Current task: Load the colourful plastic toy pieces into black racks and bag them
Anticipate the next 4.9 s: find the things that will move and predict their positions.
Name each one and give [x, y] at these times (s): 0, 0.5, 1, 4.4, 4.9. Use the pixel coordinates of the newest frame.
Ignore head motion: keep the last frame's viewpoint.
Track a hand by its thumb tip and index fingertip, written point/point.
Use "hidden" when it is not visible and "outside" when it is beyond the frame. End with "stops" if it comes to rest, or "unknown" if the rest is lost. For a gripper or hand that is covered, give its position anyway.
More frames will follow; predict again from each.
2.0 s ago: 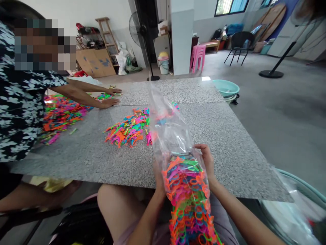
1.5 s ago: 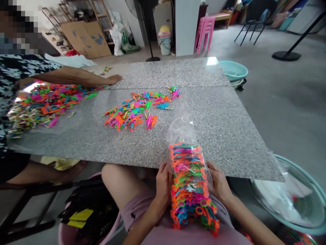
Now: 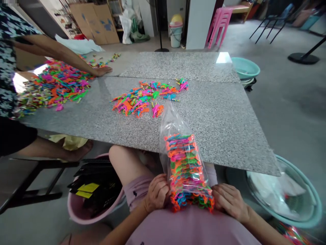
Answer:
black rack filled with colourful toys: [187, 174] [189, 175] [117, 205] hidden hidden
clear plastic bag: [183, 157] [186, 166] [116, 192] hidden hidden
small pile of colourful toy pieces: [145, 99] [145, 99] [145, 99] [157, 103] [179, 110]
left hand: [169, 190]/[172, 191] [153, 161]/[152, 172] [32, 183]/[44, 202] [163, 110]/[159, 103] [174, 121]/[169, 108]
right hand: [216, 199]/[209, 196] [214, 153]/[222, 167] [132, 132]/[159, 143] unknown

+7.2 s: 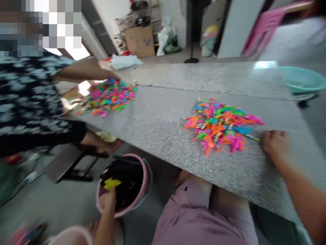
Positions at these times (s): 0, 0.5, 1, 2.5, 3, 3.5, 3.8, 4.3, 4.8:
black slotted rack with label: hidden hidden [147, 145] [205, 144] [195, 159] [195, 160] [206, 169] [214, 177] [212, 171]
black slotted rack: hidden hidden [143, 135] [176, 146] [178, 143] stops
small pale stick: hidden hidden hidden [206, 147] [201, 157] [208, 159] [234, 163] [227, 165] [231, 166]

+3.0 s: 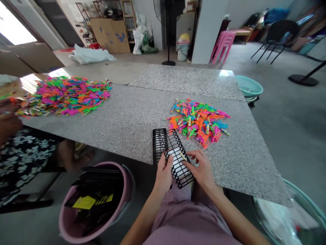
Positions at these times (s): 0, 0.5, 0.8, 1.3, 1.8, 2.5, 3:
black slotted rack with label: [178, 159] [178, 159] [188, 166] [196, 173] [194, 168] stops
small pale stick: [183, 156] [189, 157] [210, 157] [206, 160] [208, 160] [210, 159] [212, 159]
left hand: [173, 156]/[174, 151] [173, 157]/[172, 152] [189, 161]/[187, 154] [204, 158]/[205, 153] [208, 158]/[205, 159] [212, 160]/[211, 162] [211, 159]/[210, 159]
right hand: [183, 161]/[186, 155] [194, 160]/[192, 163] [212, 162]/[211, 165] [210, 164]/[208, 167] [211, 162]/[212, 165] [212, 162]/[209, 163] [216, 161]/[213, 161]

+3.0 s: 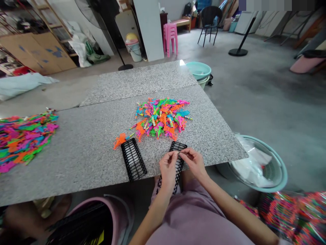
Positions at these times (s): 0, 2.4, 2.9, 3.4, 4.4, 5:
black slotted rack with label: [173, 167] [173, 167] [173, 167] [174, 164] [183, 147] [184, 145]
orange and pink toy piece: hidden hidden hidden hidden [176, 147] [156, 158]
right hand: [181, 154]/[181, 154] [218, 143]/[220, 143] [220, 140]/[222, 142] [228, 183]/[231, 190] [180, 149]/[181, 148] [170, 161]/[170, 156]

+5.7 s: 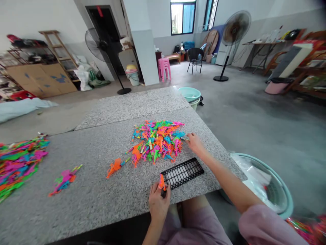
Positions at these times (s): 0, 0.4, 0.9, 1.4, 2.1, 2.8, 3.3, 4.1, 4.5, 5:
black slotted rack with label: [182, 174] [183, 174] [182, 182] [182, 182] [181, 171] [186, 180] [183, 185] [183, 185] [184, 178] [183, 175]
blue toy piece: [179, 135] [191, 144] [176, 183] [187, 168] [159, 172] [162, 181] [159, 183] stops
green and pink toy piece: hidden hidden hidden hidden hidden hidden hidden [181, 179] [176, 188] [167, 189]
left hand: [167, 185]/[167, 186] [170, 189]/[170, 187] [154, 192]/[153, 179] [161, 190]/[152, 175] [166, 189]/[165, 186] [165, 193]/[165, 188] [152, 207]/[150, 196] [164, 195]/[166, 178] [168, 194]/[169, 179] [171, 198]/[171, 179]
right hand: [188, 141]/[186, 139] [190, 152]/[191, 153] [186, 203]/[180, 196] [179, 171]/[179, 167] [164, 173]/[157, 168] [163, 178]/[155, 170] unknown

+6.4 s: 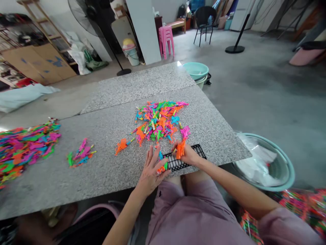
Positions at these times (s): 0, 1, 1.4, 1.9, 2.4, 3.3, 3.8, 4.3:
orange toy piece: [180, 149] [163, 160] stops
pink toy piece: [185, 133] [182, 134] [185, 152] [169, 166] [167, 164] stops
blue and orange toy piece: hidden hidden hidden hidden [172, 134] [198, 124] [177, 151] [197, 163]
left hand: [167, 170]/[168, 161] [166, 169]/[168, 161] [167, 170]/[169, 161] [170, 173]/[171, 157] [167, 170]/[168, 161] [169, 167]/[171, 158] [180, 163]/[172, 146] [196, 172]/[198, 169]
right hand: [175, 153]/[174, 149] [182, 127]/[181, 129] [185, 157]/[185, 154] [172, 170]/[170, 170] [177, 138]/[176, 135] [205, 128]/[203, 128] [188, 162]/[187, 157] [195, 168]/[202, 170]

